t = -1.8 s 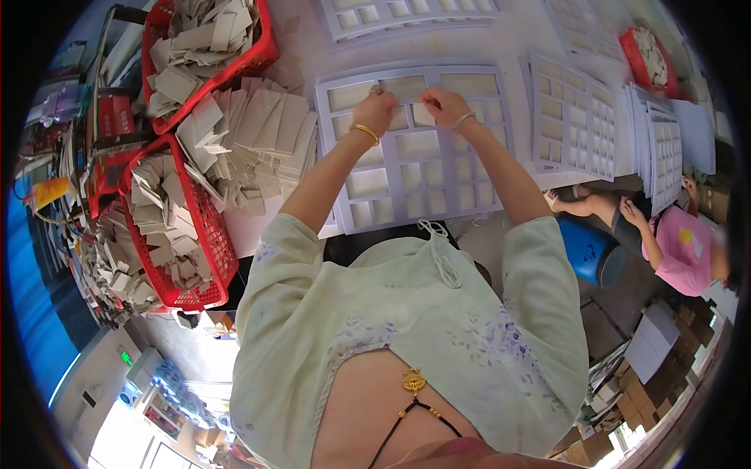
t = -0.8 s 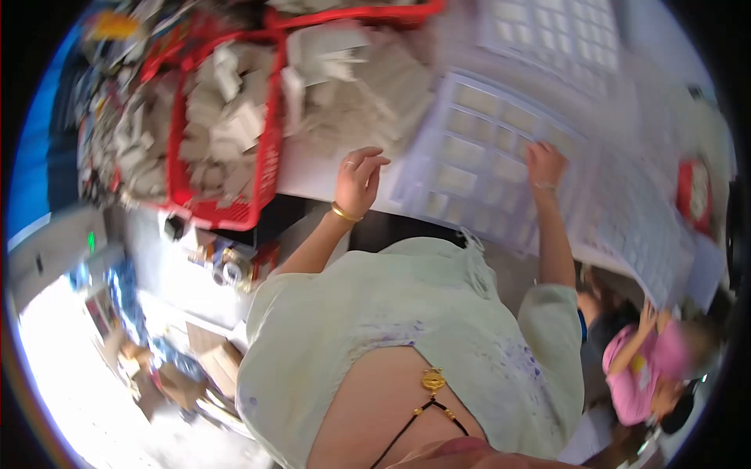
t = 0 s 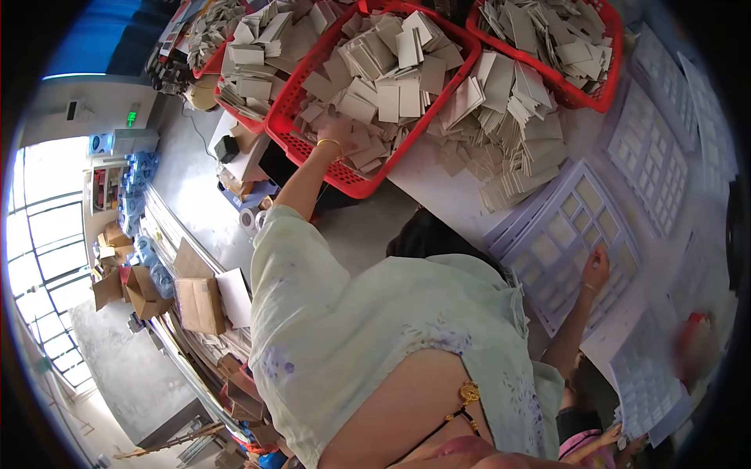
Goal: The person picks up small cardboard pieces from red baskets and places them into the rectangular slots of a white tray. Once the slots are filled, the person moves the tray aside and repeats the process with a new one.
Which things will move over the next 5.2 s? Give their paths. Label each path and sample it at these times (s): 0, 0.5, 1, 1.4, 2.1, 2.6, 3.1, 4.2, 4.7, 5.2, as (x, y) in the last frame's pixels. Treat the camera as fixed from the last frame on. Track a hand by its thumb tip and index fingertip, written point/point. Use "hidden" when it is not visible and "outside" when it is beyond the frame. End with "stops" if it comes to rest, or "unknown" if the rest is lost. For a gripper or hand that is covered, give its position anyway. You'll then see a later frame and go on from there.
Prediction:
rectangular cardboard piece: hidden hidden (454, 165) (529, 248) (550, 254) (549, 252) (549, 253) (560, 252) stops
rectangular cardboard piece: hidden hidden (458, 158) (538, 223) (588, 270) (564, 237) (562, 232) (571, 231) stops
small cardboard piece: hidden hidden hidden hidden hidden hidden hidden (467, 154) (560, 242) (577, 291)
small cardboard piece: hidden hidden hidden hidden hidden hidden hidden (482, 157) (583, 246) (590, 303)
left hand: (356, 146)/(348, 134) (363, 154)/(357, 142) (434, 160)/(430, 157) (524, 222)/(519, 223) (546, 241)/(548, 238) (531, 242)/(537, 239) (524, 248)/(533, 247) (457, 170)/(451, 162) (513, 232)/(517, 224) (531, 258)/(532, 256)
right hand: (594, 253)/(597, 246) (596, 252)/(597, 246) (520, 233)/(538, 200) (542, 259)/(552, 240) (595, 281)/(599, 282) (578, 241)/(579, 239) (578, 240)/(579, 235) (472, 165)/(476, 154) (553, 244)/(556, 239) (545, 276)/(546, 271)

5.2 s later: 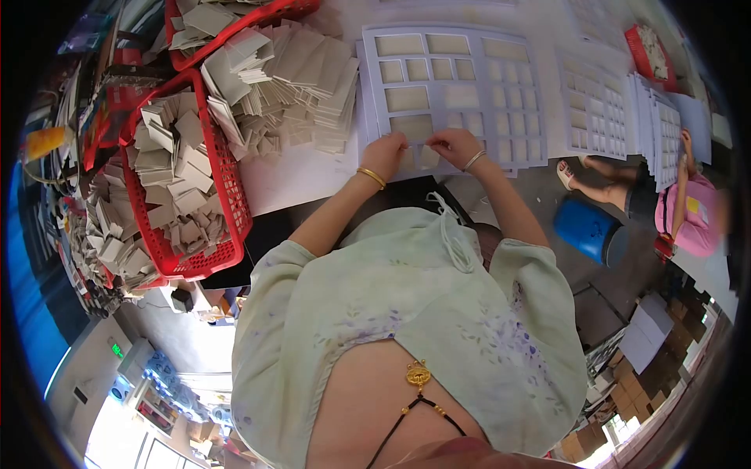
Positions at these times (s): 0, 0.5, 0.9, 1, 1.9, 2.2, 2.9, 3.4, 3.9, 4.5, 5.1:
white slotted tray: (455, 100) (455, 100) (455, 100) (457, 96) (464, 92) (467, 94) (485, 80) (628, 67) (597, 95) stops
long cardboard piece: hidden hidden hidden hidden hidden hidden hidden hidden hidden (234, 44) (283, 15)
left hand: (403, 149)/(402, 146) (396, 163)/(402, 159) (385, 159)/(379, 142) (387, 165)/(380, 150) (393, 143)/(395, 139) (394, 136)/(401, 131) (391, 158)/(390, 129) stops
right hand: (433, 147)/(430, 143) (438, 154)/(434, 150) (490, 145)/(503, 131) (538, 148)/(556, 145) (550, 160)/(542, 158) (534, 155)/(527, 154) (581, 124)/(574, 123) (661, 147)/(656, 143) (529, 33)/(528, 28) (256, 35)/(276, 42) (311, 16)/(314, 20)

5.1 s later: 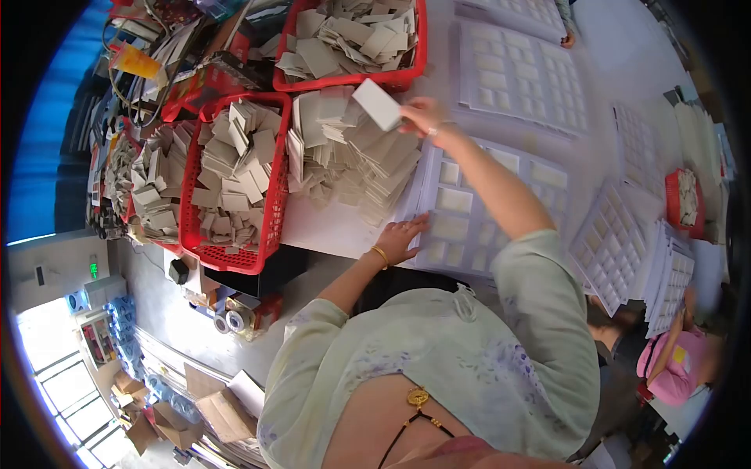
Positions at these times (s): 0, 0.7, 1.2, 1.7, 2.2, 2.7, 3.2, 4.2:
long cardboard piece: (378, 104) (551, 174) stops
rectangular cardboard piece: hidden hidden hidden hidden (378, 43) (378, 77) (457, 162) (466, 151)
rectangular cardboard piece: hidden hidden hidden hidden (377, 39) (379, 73) (512, 146) (501, 161)
left hand: (416, 251)/(424, 228) (418, 250)/(427, 227) (418, 250)/(427, 226) (415, 251)/(424, 226) (375, 249)/(380, 230) (357, 169)/(351, 153) (440, 154)/(438, 147) (452, 162)/(456, 156)
right hand: (398, 109)/(400, 112) (574, 172)/(568, 168) (571, 173)/(569, 167) (514, 98)/(512, 94) (390, 38)/(380, 34) (404, 75)/(403, 73) (520, 159)/(522, 151) (518, 160)/(515, 150)

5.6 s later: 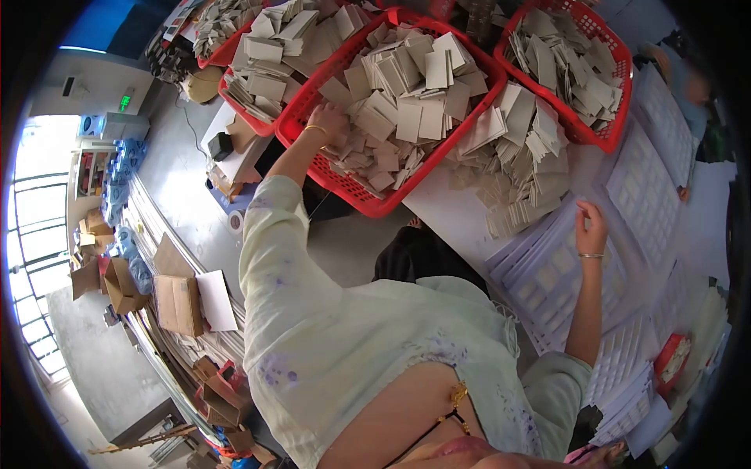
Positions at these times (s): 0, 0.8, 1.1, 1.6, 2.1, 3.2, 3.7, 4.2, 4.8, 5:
bunch of small cardboard pieces: (340, 131) (528, 226) (548, 247) (548, 247) (574, 255) (566, 254) (573, 267) (570, 267) (572, 269) (580, 276)
left hand: (336, 127)/(340, 123) (530, 229)/(530, 220) (553, 240)/(552, 240) (547, 243)/(547, 237) (575, 264)/(576, 249) (565, 258)/(565, 245) (574, 274)/(576, 257) (569, 278)/(572, 258) (571, 280)/(576, 259) (576, 287)/(581, 266)
right hand: (581, 212)/(581, 202) (543, 230)/(546, 227) (589, 240)/(589, 239) (582, 235)/(585, 233) (586, 258)/(586, 257) (588, 248)/(591, 246) (604, 265)/(603, 262) (595, 261)/(596, 259) (598, 267)/(601, 263) (588, 281)/(590, 276)

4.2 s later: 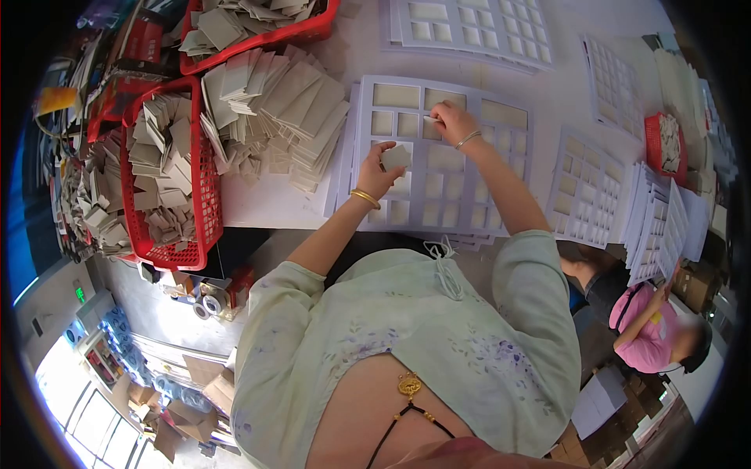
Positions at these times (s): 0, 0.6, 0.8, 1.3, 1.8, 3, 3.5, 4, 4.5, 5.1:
bunch of small cardboard pieces: (395, 157) (403, 156) (413, 157) (434, 149) (434, 146) (320, 163) (141, 213) hidden hidden hidden
small cardboard piece: hidden hidden hidden (446, 147) (447, 143) (453, 129) hidden hidden hidden hidden
left hand: (403, 169)/(394, 146) (411, 168)/(400, 143) (423, 170)/(411, 145) (430, 159)/(425, 150) (432, 160)/(427, 159) (317, 174)/(310, 163) (145, 219)/(138, 219) (165, 203)/(153, 196) (178, 192)/(181, 196) (192, 173)/(199, 177)
right hand: (438, 122)/(436, 118) (438, 127)/(438, 120) (424, 156)/(427, 147) (449, 142)/(449, 141) (452, 141)/(456, 138) (455, 132)/(453, 129) (453, 133)/(449, 124) (349, 138)/(345, 135) (389, 157)/(388, 152) (392, 168)/(390, 163)

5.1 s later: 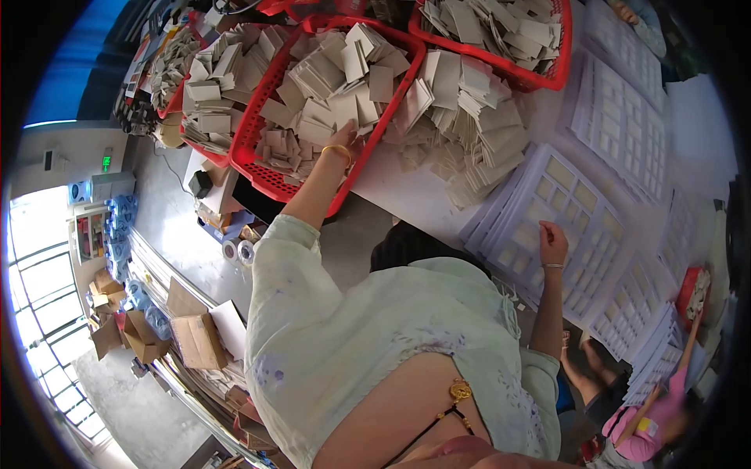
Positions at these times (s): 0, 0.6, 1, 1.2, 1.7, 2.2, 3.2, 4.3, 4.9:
rectangular cardboard piece: hidden hidden hidden (323, 125) (361, 139) (522, 228) (532, 238) (530, 236) hidden
rectangular cardboard piece: hidden hidden hidden (330, 124) (371, 139) (533, 232) (545, 218) (542, 215) hidden
left hand: (348, 121)/(351, 128) (295, 134)/(286, 135) (309, 152)/(306, 148) (332, 141)/(330, 137) (351, 145)/(346, 140) (518, 222)/(515, 227) (522, 233)/(527, 228) (492, 238)/(502, 231) (409, 166)/(397, 155)
right hand: (543, 228)/(543, 222) (539, 230)/(538, 226) (534, 232)/(534, 227) (533, 232)/(534, 227) (502, 228)/(509, 209) (533, 247)/(543, 226) (561, 225)/(564, 220) (558, 220)/(559, 215) (514, 196)/(514, 191)

